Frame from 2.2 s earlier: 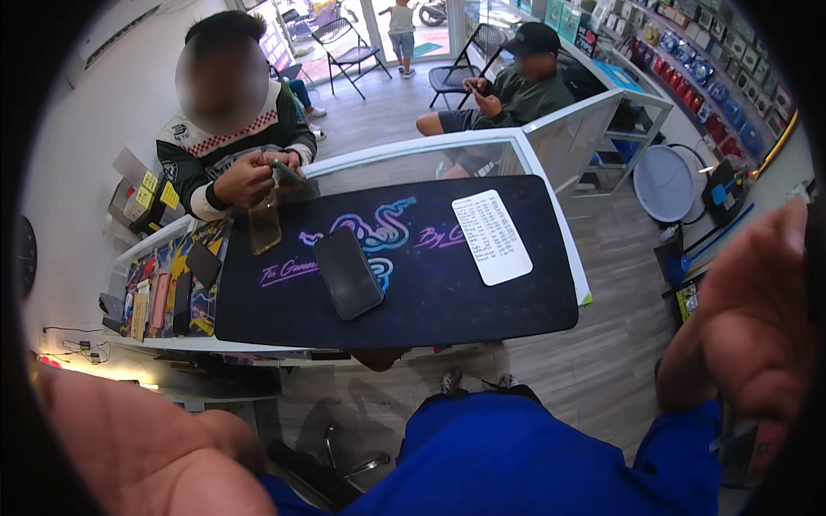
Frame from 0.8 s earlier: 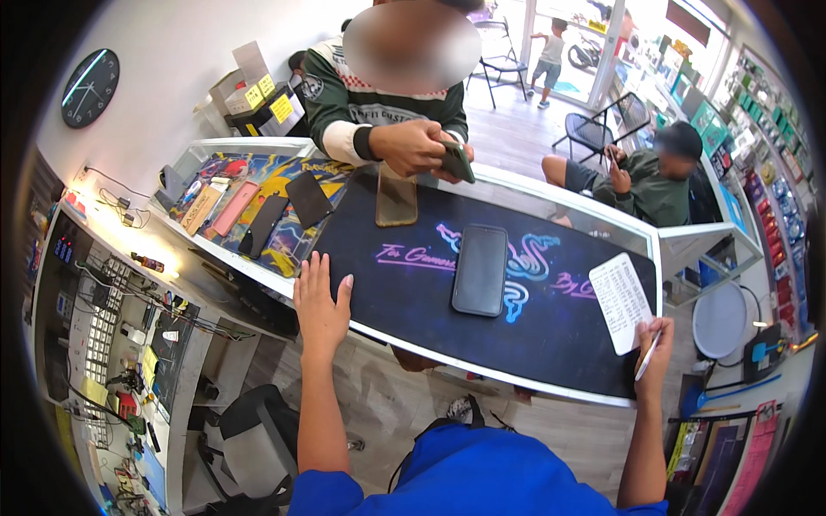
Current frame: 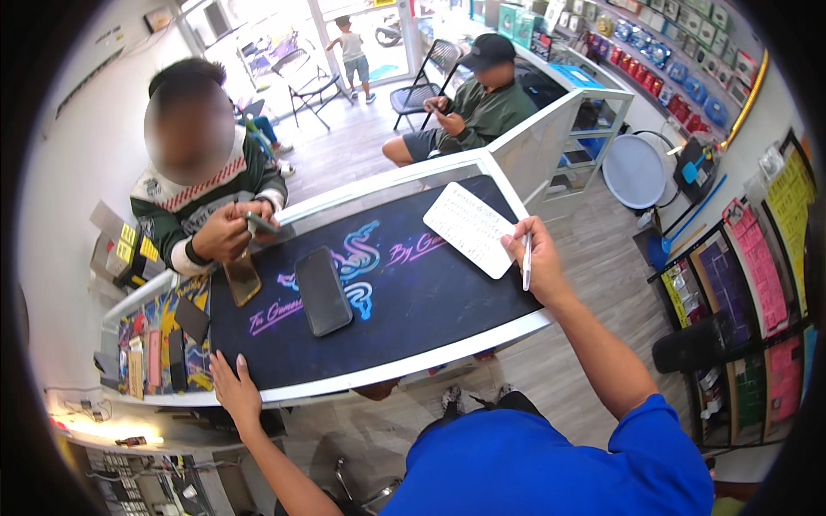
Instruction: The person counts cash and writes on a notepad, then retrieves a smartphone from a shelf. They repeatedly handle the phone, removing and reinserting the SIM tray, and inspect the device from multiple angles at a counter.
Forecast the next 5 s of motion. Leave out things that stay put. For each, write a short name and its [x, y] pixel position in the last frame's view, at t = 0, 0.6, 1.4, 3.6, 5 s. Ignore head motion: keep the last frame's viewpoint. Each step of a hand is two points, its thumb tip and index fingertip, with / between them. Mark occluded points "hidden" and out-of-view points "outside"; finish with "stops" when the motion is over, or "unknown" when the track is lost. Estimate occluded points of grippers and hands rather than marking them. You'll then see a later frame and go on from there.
white paper card with writing: [470, 228] [481, 229] [665, 385] hidden hidden
clear ballpoint pen: [527, 261] [535, 269] [699, 431] hidden [298, 395]
left hand: [239, 358]/[216, 352] [365, 305]/[299, 290] [691, 372]/[680, 374] [743, 422]/[743, 414] [428, 514]/[421, 510]
right hand: [503, 238]/[515, 238] [512, 240]/[525, 241] [696, 408]/[700, 395] unknown

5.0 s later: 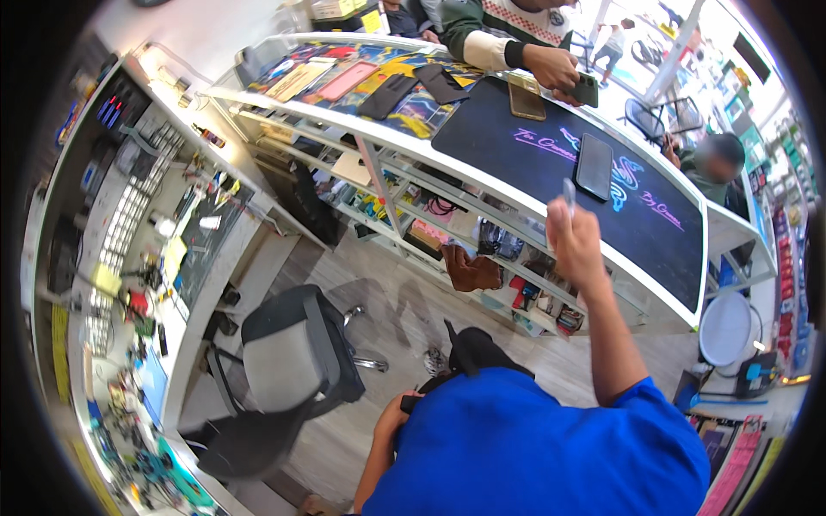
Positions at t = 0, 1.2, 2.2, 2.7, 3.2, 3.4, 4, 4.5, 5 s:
clear ballpoint pen: [569, 203] hidden [515, 129] stops
thin black phone screen panel: [441, 84] [421, 58] [431, 79] [426, 80] [437, 86] [438, 88] [447, 95] [452, 101] [437, 85]
small white and blue correction tape: hidden [282, 65] [282, 65] [284, 68] [286, 53] [297, 58] [233, 66] [216, 93] [257, 75]
left hand: [428, 409]/[423, 401] [405, 119]/[402, 79] [403, 104]/[402, 70] [295, 68]/[287, 61] [296, 53]/[292, 52] [303, 60]/[299, 58] [253, 56]/[235, 65] [233, 86]/[218, 88] [266, 71]/[260, 71]
right hand: [542, 205]/[543, 231] [443, 99]/[472, 85] [449, 102]/[469, 90] [449, 101]/[461, 90] [465, 98]/[471, 94] [466, 98]/[472, 96] [471, 100]/[476, 98] [472, 101]/[476, 101] [396, 39]/[397, 36]

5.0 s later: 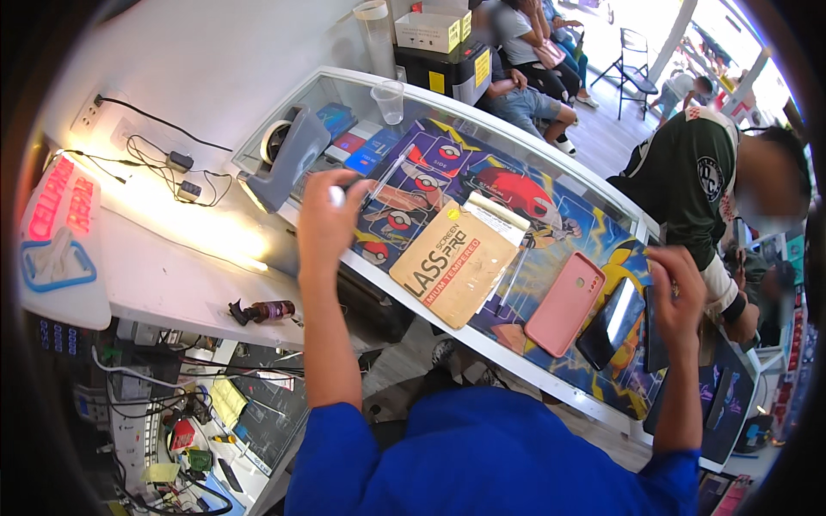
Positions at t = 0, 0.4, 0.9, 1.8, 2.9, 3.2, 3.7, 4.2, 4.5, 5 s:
small white and blue correction tape: [337, 195] [357, 216] [352, 226] [319, 190] hidden hidden [369, 214] hidden hidden hidden
small clear plastic cup: [388, 101] [387, 101] [337, 109] [338, 105] hidden hidden hidden hidden hidden hidden
left hand: [353, 184]/[335, 174] [370, 213]/[361, 210] [370, 222]/[358, 217] [339, 180]/[327, 176] [375, 187]/[386, 168] [329, 203]/[369, 173] [427, 245]/[433, 217] [640, 413]/[650, 400] [663, 426]/[673, 418] [763, 353]/[766, 341]
right hand: [657, 269]/[654, 255] [380, 110]/[395, 68] [335, 112]/[341, 83] [574, 204]/[577, 168] [647, 336]/[638, 329] [641, 345]/[631, 340] [669, 391]/[659, 396] [696, 416]/[682, 431] [699, 421]/[684, 436] [726, 432]/[715, 442]

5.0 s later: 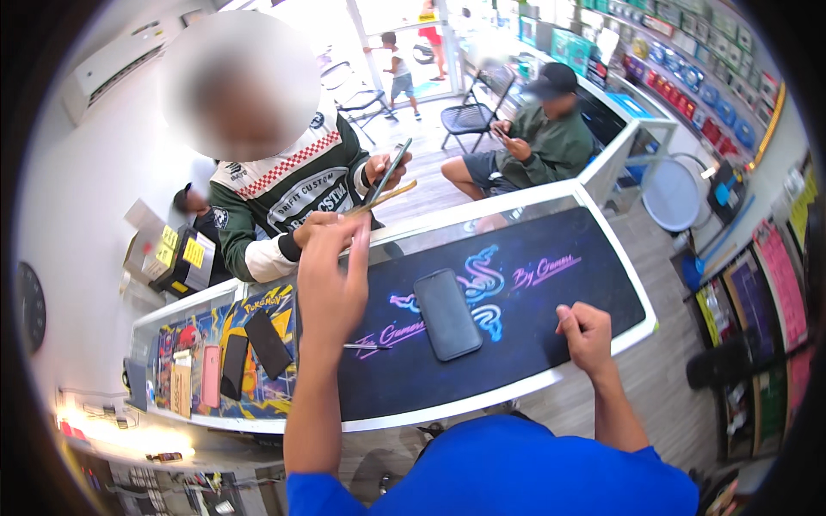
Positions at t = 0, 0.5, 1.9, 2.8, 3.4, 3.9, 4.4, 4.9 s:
mint green smartphone: [391, 169] [348, 173] [398, 301] [463, 281] [457, 279] [459, 284] [460, 285] [465, 300]
left hand: [366, 240]/[361, 225] [343, 186]/[331, 183] [323, 284]/[411, 249] [449, 259]/[459, 252] [437, 259]/[455, 253] [456, 262]/[458, 259] [458, 264]/[456, 259] [450, 264]/[471, 264]
right hand: [556, 313]/[562, 335] [554, 332]/[560, 347] [433, 319]/[421, 324] [503, 276]/[489, 265] [502, 266]/[487, 262] [491, 274]/[484, 282] stops

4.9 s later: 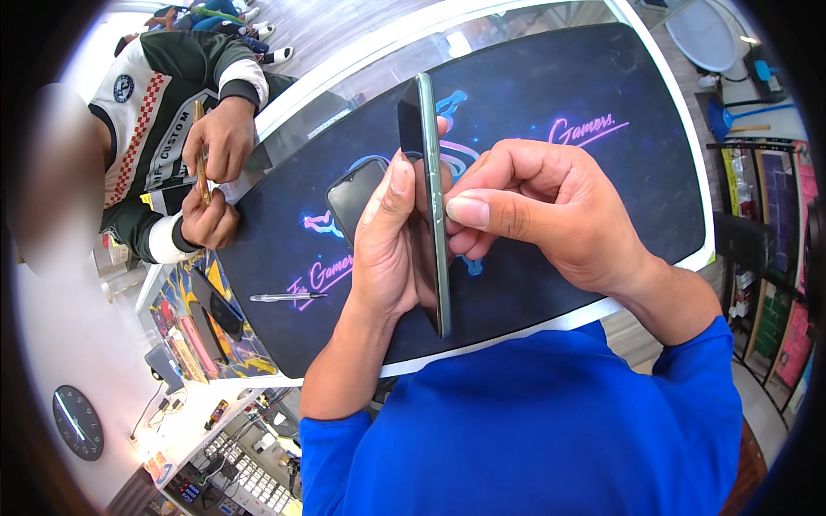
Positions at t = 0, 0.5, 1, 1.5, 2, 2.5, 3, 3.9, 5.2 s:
mint green smartphone: [427, 206] [420, 199] [415, 192] [414, 191] [409, 167] [367, 223] [362, 203] [342, 230] [406, 222]
left hand: [380, 158]/[433, 127] [383, 149]/[419, 122] [390, 166]/[402, 126] [389, 167]/[399, 129] [362, 167]/[370, 112] [291, 211]/[377, 113] [292, 177]/[331, 142] [262, 212]/[324, 151] [336, 159]/[395, 153]
right hand: [466, 202]/[456, 209] [465, 198]/[461, 209] [470, 194]/[463, 200] [471, 191]/[465, 199] [462, 203]/[445, 177] [444, 310]/[402, 276] [457, 276]/[421, 219] [456, 307]/[410, 270] [459, 239]/[451, 227]

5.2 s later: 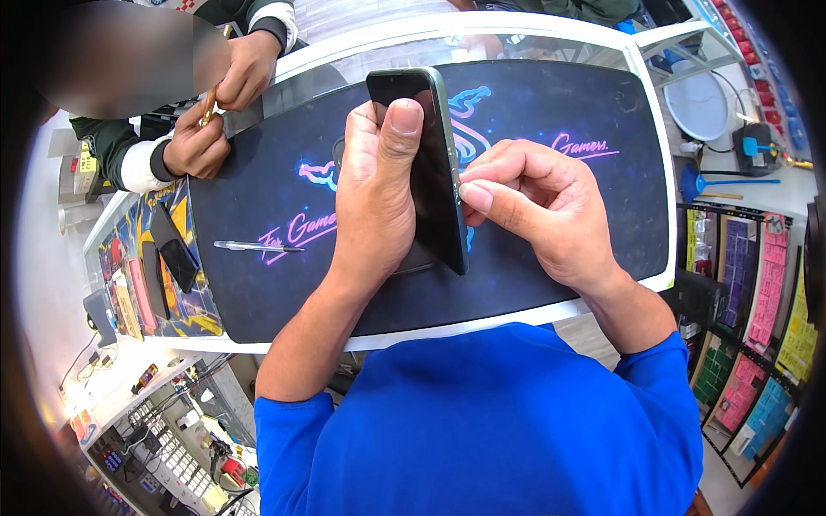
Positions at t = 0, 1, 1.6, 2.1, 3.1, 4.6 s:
mint green smartphone: [422, 172] [466, 132] [470, 149] [393, 125] [368, 317] [338, 321]
left hand: [384, 91]/[423, 111] [395, 104]/[425, 59] [428, 126]/[431, 64] [353, 96]/[398, 77] [373, 355]/[276, 289] [307, 282]/[289, 258]
right hand: [471, 194]/[462, 185] [512, 134]/[462, 120] [509, 142]/[461, 136] [458, 207]/[437, 188] [431, 324]/[395, 304] [395, 350]/[375, 328]

